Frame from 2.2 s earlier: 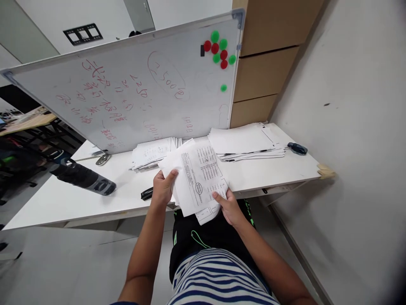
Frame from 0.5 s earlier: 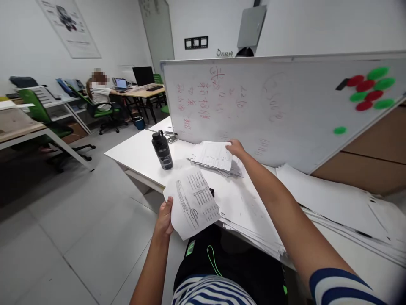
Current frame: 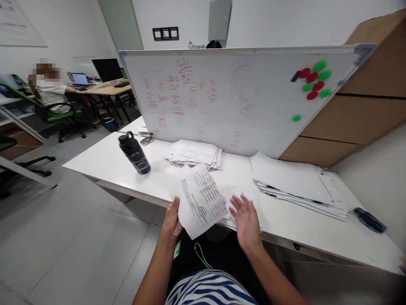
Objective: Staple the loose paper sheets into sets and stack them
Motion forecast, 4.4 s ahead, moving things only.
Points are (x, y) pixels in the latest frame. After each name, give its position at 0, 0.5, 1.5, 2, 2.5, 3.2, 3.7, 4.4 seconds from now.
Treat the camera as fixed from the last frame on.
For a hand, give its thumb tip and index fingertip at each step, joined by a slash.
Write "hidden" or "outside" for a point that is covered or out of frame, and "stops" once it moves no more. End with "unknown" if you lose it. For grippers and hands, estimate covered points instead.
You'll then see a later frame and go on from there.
printed paper set with oval stamp: (200, 201) (235, 203) (245, 207) (245, 203) (244, 201) (241, 203) (236, 208) (216, 211)
left hand: (178, 195)/(186, 194) (211, 192)/(210, 190) (223, 209)/(220, 207) (217, 204)/(214, 198) (227, 194)/(227, 191) (218, 194)/(216, 191) (191, 194)/(188, 187) (189, 199)/(189, 191)
right hand: (249, 200)/(239, 191) (260, 227)/(252, 216) (284, 214)/(273, 214) (267, 216)/(264, 210) (268, 213)/(265, 206) (260, 217)/(258, 212) (255, 220)/(251, 213) (233, 219)/(229, 212)

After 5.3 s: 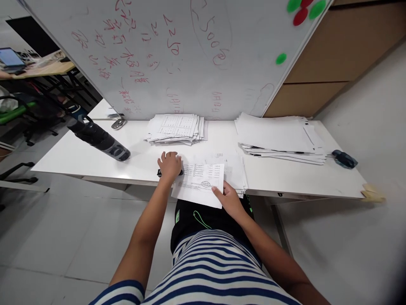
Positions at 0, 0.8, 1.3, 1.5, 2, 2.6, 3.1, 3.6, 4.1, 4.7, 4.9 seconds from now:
printed paper set with oval stamp: (200, 183) (200, 183) (212, 182) (226, 176) (219, 172) (227, 170) (223, 167) stops
left hand: (179, 158)/(178, 154) (170, 154)/(174, 152) (178, 168)/(177, 170) (178, 168)/(177, 170) (177, 168)/(178, 170) (178, 168)/(178, 170) (177, 168)/(178, 170) (178, 168)/(177, 168) (192, 134)/(187, 126) (186, 125)/(184, 128) (184, 125)/(183, 130)
right hand: (213, 187)/(211, 180) (213, 193)/(210, 191) (228, 191)/(223, 189) (243, 189)/(239, 188) (237, 187)/(233, 186) (245, 180)/(253, 171) (250, 176)/(247, 173) (250, 177)/(250, 166) stops

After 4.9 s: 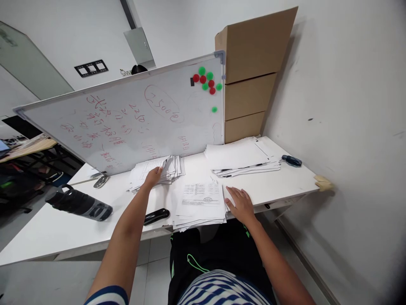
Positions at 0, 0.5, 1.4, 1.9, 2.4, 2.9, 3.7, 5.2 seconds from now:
paper set printed with tables and forms: (154, 169) (154, 164) (189, 193) (190, 207) (197, 202) (197, 200) (195, 210) (181, 223)
left hand: (162, 168)/(162, 173) (155, 165)/(154, 170) (158, 209)/(165, 214) (166, 212)/(171, 207) (179, 210)/(179, 204) (185, 210)/(185, 205) (164, 217)/(156, 205) (162, 222)/(159, 212)
right hand: (226, 198)/(226, 187) (227, 198)/(225, 187) (208, 201)/(206, 196) (210, 200)/(208, 194) (210, 197)/(211, 194) (213, 201)/(214, 196) (214, 210)/(213, 209) (194, 219)/(192, 214)

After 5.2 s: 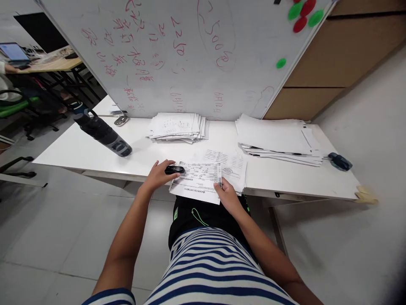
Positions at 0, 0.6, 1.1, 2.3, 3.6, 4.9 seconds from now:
paper set printed with tables and forms: (197, 181) (197, 173) (199, 178) (221, 163) (232, 169) (232, 169)
left hand: (179, 174)/(177, 165) (190, 153)/(184, 149) (173, 160)/(175, 164) (172, 162)/(173, 170) (189, 137)/(184, 132) (188, 128)/(182, 126)
right hand: (214, 182)/(211, 177) (214, 180)/(211, 175) (215, 182)/(211, 180) (241, 172)/(241, 168) (258, 172)/(258, 163) (256, 169)/(257, 163)

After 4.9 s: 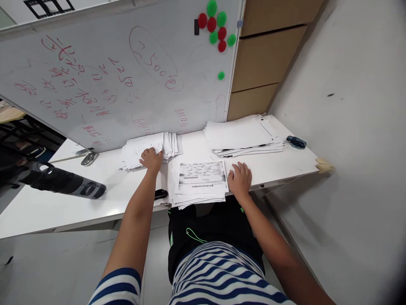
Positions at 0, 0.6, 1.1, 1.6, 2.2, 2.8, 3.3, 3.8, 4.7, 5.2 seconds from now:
paper set with blank back: (143, 148) (153, 140) (204, 176) (193, 190) (193, 169) (200, 165) (201, 169) (199, 168) (201, 177) (201, 191)
left hand: (160, 150)/(154, 149) (149, 150)/(156, 150) (171, 187)/(181, 174) (167, 199)/(171, 188) (173, 176)/(175, 180) (186, 174)/(185, 169) (188, 176)/(187, 172) (188, 178)/(189, 173) (188, 182)/(188, 179) (162, 197)/(158, 188)
right hand: (232, 171)/(232, 165) (232, 171)/(232, 165) (227, 189)/(223, 176) (216, 186)/(214, 179) (211, 174)/(212, 168) (218, 171)/(224, 159) (222, 170)/(225, 161) (218, 172)/(221, 163) (215, 179)/(216, 175) (216, 191)/(217, 185)

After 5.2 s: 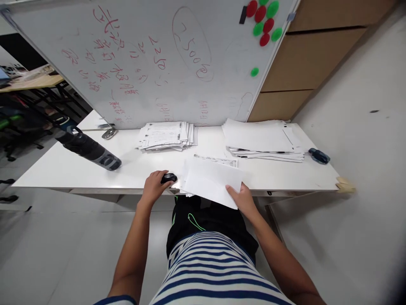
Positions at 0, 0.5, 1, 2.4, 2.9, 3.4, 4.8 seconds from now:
paper set with blank back: (213, 181) (196, 188) (196, 188) (190, 182) (211, 175) (213, 165) (208, 171)
left hand: (173, 181)/(169, 172) (169, 181)/(168, 174) (170, 182)/(170, 174) (156, 170)/(162, 168) (158, 174)/(163, 178) stops
right hand: (227, 185)/(228, 180) (210, 189)/(210, 183) (209, 188)/(209, 181) (204, 187)/(203, 189) (227, 180)/(224, 180) (227, 173)/(226, 173) (238, 173)/(246, 163)

